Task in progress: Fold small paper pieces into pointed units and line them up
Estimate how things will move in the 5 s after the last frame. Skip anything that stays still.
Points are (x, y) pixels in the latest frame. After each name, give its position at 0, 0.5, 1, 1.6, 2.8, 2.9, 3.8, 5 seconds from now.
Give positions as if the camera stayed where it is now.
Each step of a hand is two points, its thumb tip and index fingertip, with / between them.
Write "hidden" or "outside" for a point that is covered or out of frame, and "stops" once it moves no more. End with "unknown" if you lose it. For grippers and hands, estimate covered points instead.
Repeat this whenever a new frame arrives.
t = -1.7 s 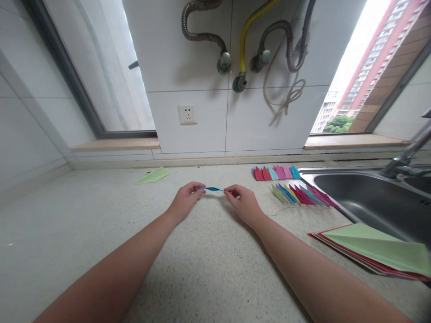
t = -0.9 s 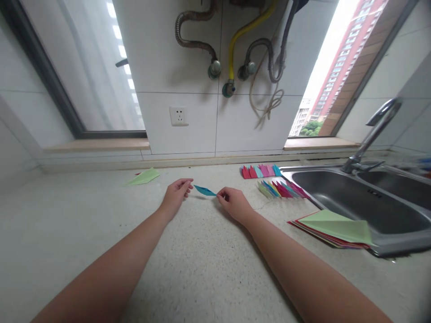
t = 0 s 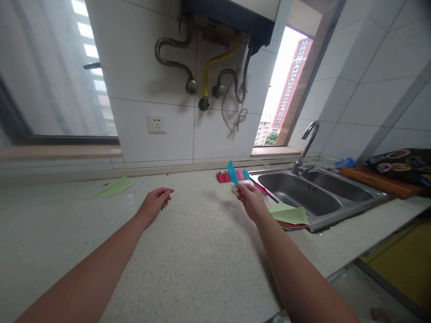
small blue folded paper unit: (232, 173) (233, 190) stops
light green paper airplane: (116, 188) (116, 188) (116, 188) (116, 188) (116, 188) (116, 188) (116, 188) (134, 188)
left hand: (171, 192)/(173, 192) (173, 195)/(174, 196) (173, 196)/(173, 197) (173, 196)/(174, 197) (174, 196)/(175, 197) (174, 197)/(175, 197) (178, 205)/(178, 206) (119, 196)/(121, 195)
right hand: (239, 184)/(238, 188) (239, 198)/(240, 200) (238, 197)/(240, 200) (238, 197)/(242, 200) (220, 196)/(221, 194) (203, 202)/(203, 197) (188, 195)/(189, 198) (188, 196)/(190, 199)

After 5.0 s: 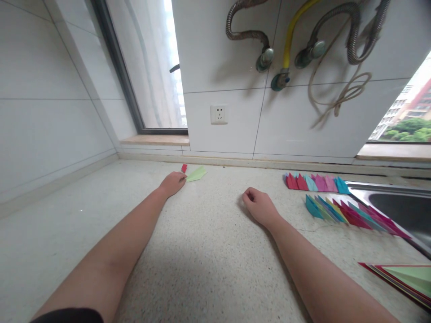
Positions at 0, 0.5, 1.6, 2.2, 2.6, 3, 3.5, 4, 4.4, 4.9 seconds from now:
light green paper airplane: (196, 175) (210, 186) (235, 180) (238, 188) (235, 187) (244, 187) (263, 194) (267, 196) (254, 189) (247, 185)
left hand: (186, 180)/(187, 179) (196, 183)/(198, 183) (231, 196)/(234, 192) (221, 188)/(223, 186) (220, 185)/(220, 183) (213, 180)/(218, 181) (217, 183)/(221, 187) (219, 185)/(223, 188) stops
right hand: (245, 196)/(246, 200) (244, 195)/(245, 200) (247, 192)/(245, 195) (248, 193)/(245, 192) (253, 187)/(250, 182) (260, 185)/(258, 184) (265, 186)/(260, 184) (265, 186)/(260, 185) (263, 186)/(259, 185) (261, 186)/(259, 185)

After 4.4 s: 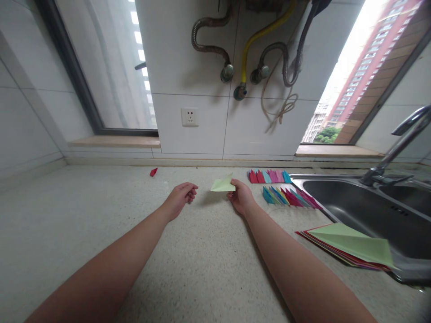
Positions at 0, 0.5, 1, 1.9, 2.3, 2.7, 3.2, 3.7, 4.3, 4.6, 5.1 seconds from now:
light green paper airplane: (223, 185) (217, 182) (213, 181) (209, 181) (210, 181) (210, 181) (210, 180) (209, 180) (206, 182) stops
left hand: (193, 186)/(197, 189) (194, 186)/(197, 186) (195, 188)/(196, 182) (190, 183)/(191, 188) (191, 182)/(192, 189) (191, 183)/(192, 188) (193, 184)/(193, 187) (191, 183)/(191, 186) (188, 182)/(189, 186) (187, 181)/(188, 183) (187, 181)/(190, 179)
right hand: (231, 182)/(228, 181) (229, 182)/(227, 182) (228, 181)/(225, 183) (228, 180)/(224, 183) (228, 180)/(224, 185) (228, 180)/(223, 185) (229, 179)/(224, 183) (229, 178)/(224, 183) (222, 184)/(219, 188) stops

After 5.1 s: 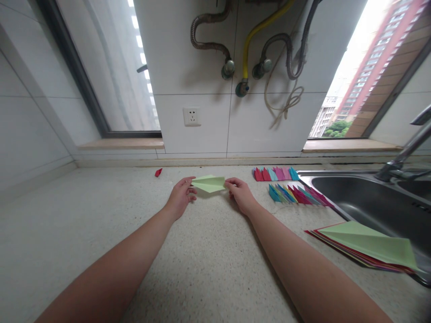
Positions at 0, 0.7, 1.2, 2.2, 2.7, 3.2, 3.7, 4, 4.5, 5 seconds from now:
light green paper airplane: (210, 184) (211, 183) (213, 183) (215, 184) (225, 179) (228, 177) (214, 182) (213, 180) (210, 177) (210, 177)
left hand: (191, 180)/(194, 178) (193, 182)/(196, 179) (195, 184)/(198, 180) (197, 184)/(199, 179) (194, 182)/(200, 181) (198, 185)/(201, 184) (202, 190)/(201, 181) (200, 187)/(201, 186) (197, 182)/(198, 186) (194, 181)/(195, 186)
right hand: (225, 183)/(224, 184) (227, 181)/(225, 182) (227, 182)/(225, 182) (226, 183)/(225, 180) (234, 181)/(234, 179) (236, 181)/(236, 179) (227, 184)/(225, 184) (229, 179)/(224, 182) stops

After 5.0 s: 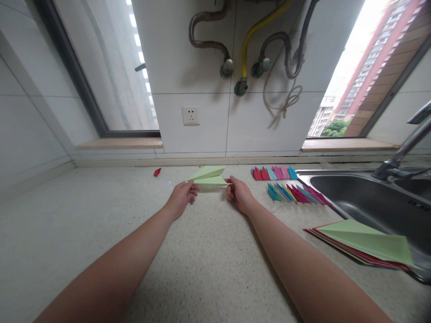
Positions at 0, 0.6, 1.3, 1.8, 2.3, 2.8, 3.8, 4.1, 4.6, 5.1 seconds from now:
light green paper airplane: (209, 177) (211, 177) (215, 178) (219, 179) (212, 185) (214, 188) (215, 186) (215, 183) (216, 185) (214, 187)
left hand: (193, 181)/(195, 186) (199, 186)/(200, 182) (207, 194)/(209, 185) (210, 200)/(215, 188) (206, 192)/(208, 186) (205, 191)/(204, 187) (206, 192)/(204, 182) (207, 192)/(207, 186) (207, 190)/(206, 191) (203, 186)/(203, 188)
right hand: (231, 176)/(223, 181) (232, 177)/(227, 176) (226, 181)/(225, 178) (225, 184)/(224, 179) (217, 188)/(216, 185) (220, 184)/(219, 183) (223, 183)/(221, 183) stops

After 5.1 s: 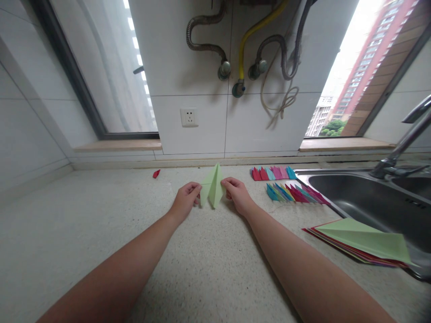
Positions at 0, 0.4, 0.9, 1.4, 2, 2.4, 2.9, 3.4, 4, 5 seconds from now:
light green paper airplane: (213, 188) (212, 190) (212, 191) (211, 190) (211, 184) (213, 182) (222, 179) (211, 181) (218, 193) (375, 199)
left hand: (202, 187)/(202, 189) (200, 186)/(200, 190) (202, 192)/(203, 182) (203, 190)/(204, 187) (204, 190)/(204, 185) (207, 192)/(206, 189) (212, 199)/(210, 191) (206, 192)/(206, 197) (207, 195)/(208, 198) (217, 211)/(220, 210)
right hand: (223, 182)/(222, 185) (223, 181)/(222, 186) (220, 184)/(219, 178) (220, 188)/(216, 184) (220, 183)/(218, 185) (221, 182)/(220, 186) (223, 183)/(223, 188) (224, 180)/(222, 184) (233, 182)/(230, 176) (394, 207)/(380, 200)

